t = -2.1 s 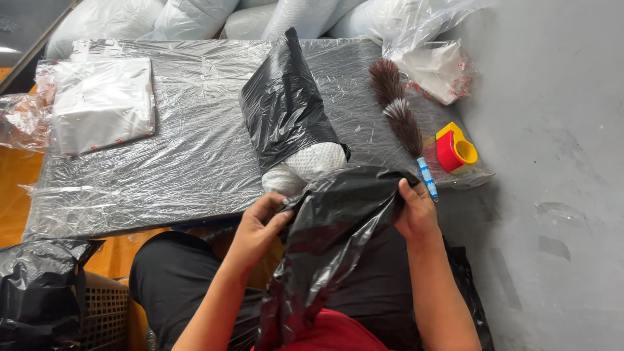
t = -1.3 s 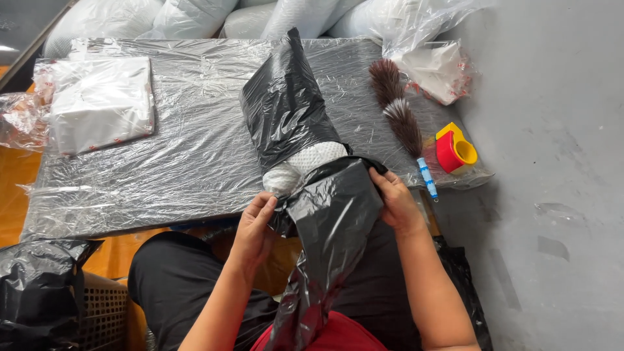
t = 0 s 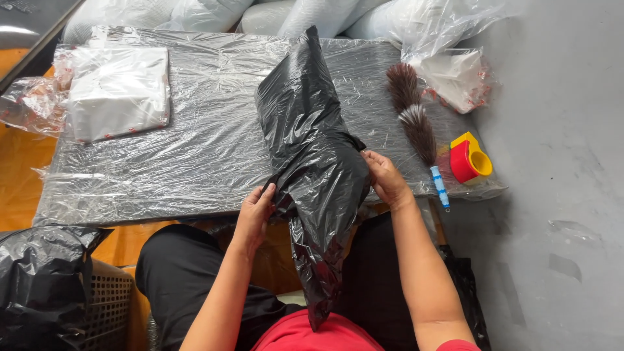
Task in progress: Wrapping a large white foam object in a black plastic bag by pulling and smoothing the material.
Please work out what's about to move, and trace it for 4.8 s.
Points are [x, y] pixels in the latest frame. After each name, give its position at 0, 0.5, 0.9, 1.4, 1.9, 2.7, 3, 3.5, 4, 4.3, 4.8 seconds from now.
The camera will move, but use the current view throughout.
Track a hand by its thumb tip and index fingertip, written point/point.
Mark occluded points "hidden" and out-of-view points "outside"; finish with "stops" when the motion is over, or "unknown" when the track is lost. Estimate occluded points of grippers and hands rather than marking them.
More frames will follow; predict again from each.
black plastic bag: [322, 200] [326, 202] [327, 202] [331, 204] [320, 203] [299, 216] [299, 207] [300, 209] [352, 184] [331, 53] [278, 51]
white foam bundle half sleeved in black plastic: [300, 105] [300, 105] [302, 106] [304, 110] [312, 111] [312, 124] [314, 117] [307, 117] [308, 138] [309, 151] [295, 152]
left hand: [271, 185]/[274, 193] [271, 196]/[277, 203] [269, 199]/[277, 204] [285, 201]/[284, 204] [274, 190]/[273, 179] [255, 171]/[256, 171] [254, 157]/[257, 158] [251, 169]/[254, 176] [255, 130]/[262, 148] [246, 106]/[249, 122] [262, 157]/[227, 107]
right hand: [362, 155]/[359, 159] [366, 165]/[357, 162] [370, 162]/[357, 160] [366, 165]/[359, 165] [354, 166]/[345, 165] [363, 169]/[362, 169] [363, 156]/[360, 161] [358, 175]/[362, 169] [386, 133]/[387, 129] [377, 104]/[380, 106] [357, 97]/[358, 97]

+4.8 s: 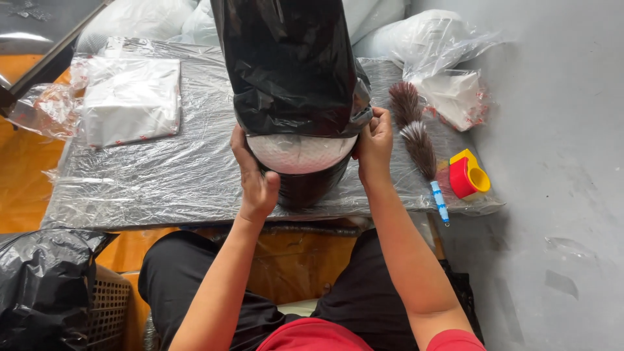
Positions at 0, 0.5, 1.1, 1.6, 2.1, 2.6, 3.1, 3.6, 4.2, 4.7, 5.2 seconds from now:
black plastic bag: [293, 68] [298, 60] [326, 53] [348, 53] [348, 57] [351, 58] [332, 70] [303, 64] [301, 60] [295, 59] [294, 51]
white foam bundle half sleeved in black plastic: [302, 164] [302, 156] [318, 142] [329, 141] [330, 144] [321, 145] [333, 159] [327, 155] [325, 153] [319, 152] [316, 147]
left hand: [275, 168]/[242, 120] [308, 160]/[245, 116] [332, 140]/[268, 100] [346, 138]/[282, 98] [348, 132]/[284, 101] [341, 129]/[289, 105] [335, 136]/[276, 115] [316, 131]/[262, 115] [315, 129]/[261, 114] [301, 126]/[258, 111] [308, 131]/[262, 106]
right hand: [364, 114]/[365, 113] [349, 130]/[358, 120] [362, 103]/[361, 102] [366, 112]/[371, 101] [364, 111]/[367, 106] [338, 129]/[335, 125] [377, 141]/[381, 127] [359, 126]/[379, 85] [357, 123]/[372, 93] [353, 120]/[350, 110] [343, 116]/[353, 100]

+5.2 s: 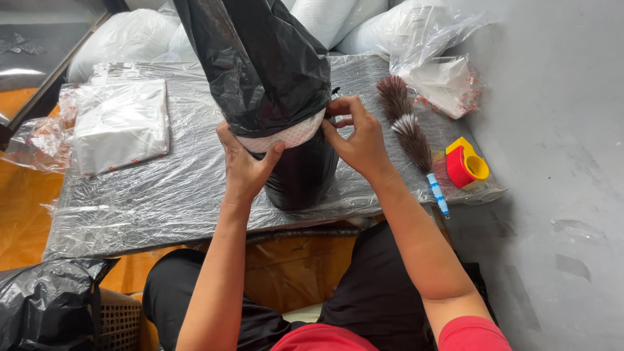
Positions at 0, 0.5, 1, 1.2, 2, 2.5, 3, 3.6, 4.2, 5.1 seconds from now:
black plastic bag: [263, 63] [266, 62] [267, 63] [271, 64] [301, 62] [327, 66] [385, 62] [399, 60] [400, 59] [387, 71]
white foam bundle half sleeved in black plastic: [297, 156] [299, 155] [300, 156] [302, 154] [309, 158] [323, 163] [342, 159] [343, 164] [338, 171] [333, 181]
left hand: [286, 142]/[239, 121] [296, 144]/[237, 117] [296, 137]/[237, 117] [297, 135]/[238, 118] [319, 132]/[255, 112] [332, 133]/[268, 111] [335, 150]/[303, 105] [348, 149]/[317, 109] [345, 148]/[317, 113] [333, 152]/[304, 132]
right hand: [322, 122]/[329, 105] [330, 113]/[332, 98] [336, 108]/[333, 107] [341, 116]/[339, 112] [327, 136]/[332, 127] [341, 140]/[340, 139] [374, 137]/[376, 135] [357, 135]/[361, 133] [347, 142]/[352, 143] [361, 165]/[364, 157]

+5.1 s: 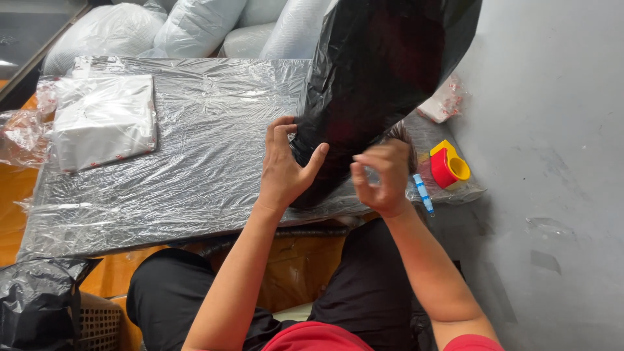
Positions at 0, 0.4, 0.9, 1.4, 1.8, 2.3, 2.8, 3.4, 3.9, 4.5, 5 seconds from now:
black plastic bag: [380, 73] [343, 73] [263, 109] [257, 126] [257, 127] [263, 131] [263, 127] [257, 123] [253, 124] [261, 123] [272, 94]
white foam bundle half sleeved in black plastic: [327, 177] [321, 178] [295, 212] [295, 211] [297, 212] [294, 208] [295, 206] [292, 208] [291, 211] [286, 205] [287, 196]
left hand: [327, 149]/[298, 129] [300, 144]/[270, 117] [234, 153]/[237, 158] [292, 192]/[252, 164] [307, 190]/[285, 163] [304, 191]/[281, 157] [308, 190]/[286, 156] [310, 190]/[288, 155] [311, 190]/[288, 155] [261, 171]/[239, 161] [296, 171]/[245, 145]
right hand: [354, 162]/[357, 155] [360, 137]/[365, 118] [309, 173]/[321, 147] [320, 158]/[326, 141] [310, 150]/[306, 145] [316, 159]/[313, 157] [314, 155]/[314, 152] [281, 145]/[280, 140] [281, 144]/[287, 146] [291, 154]/[294, 148] [319, 162]/[320, 154]

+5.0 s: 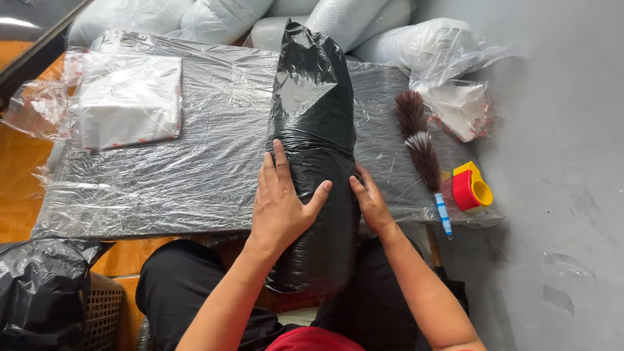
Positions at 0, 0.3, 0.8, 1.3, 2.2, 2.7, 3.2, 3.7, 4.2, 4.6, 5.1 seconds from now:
black plastic bag: [312, 98] [319, 101] [322, 107] [325, 107] [326, 112] [332, 111] [318, 113] [281, 117] [269, 121] stops
white foam bundle half sleeved in black plastic: [314, 205] [317, 208] [319, 209] [321, 212] [321, 218] [320, 220] [314, 215] [291, 210] [278, 212] stops
left hand: [331, 184]/[279, 149] [341, 181]/[308, 146] [348, 184]/[323, 152] [354, 189]/[324, 153] [351, 203]/[324, 162] [345, 203]/[324, 161] [323, 195]/[298, 162] [285, 191]/[281, 155] [309, 202]/[293, 170] [308, 202]/[292, 169] [309, 204]/[291, 162]
right hand: [349, 173]/[348, 162] [350, 157]/[352, 151] [350, 148]/[349, 148] [355, 154]/[356, 151] [334, 159]/[334, 158] [339, 169]/[339, 168] [355, 167]/[355, 158] [319, 153]/[319, 148] [313, 152]/[312, 152] [314, 172]/[315, 170] [300, 155]/[301, 153]

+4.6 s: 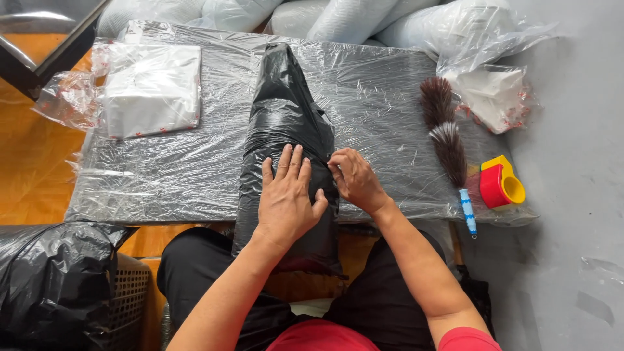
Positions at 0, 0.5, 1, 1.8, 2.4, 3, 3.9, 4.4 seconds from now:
black plastic bag: [287, 115] [286, 115] [283, 118] [284, 116] [305, 89] [334, 61] [329, 74] [327, 80]
white foam bundle half sleeved in black plastic: [290, 207] [289, 208] [288, 210] [285, 211] [299, 202] [330, 182] [327, 183] [324, 191]
left hand: [322, 196]/[307, 163] [323, 199]/[305, 155] [324, 196]/[304, 157] [319, 191]/[298, 156] [281, 146]/[239, 127] [303, 167]/[260, 100] [323, 168]/[263, 106] [313, 184]/[267, 119]
right hand: [330, 166]/[331, 164] [316, 148]/[317, 146] [311, 147]/[313, 144] [320, 154]/[322, 150] [336, 149]/[350, 127] [363, 170]/[407, 106] [335, 162]/[374, 117] [338, 183]/[370, 132]

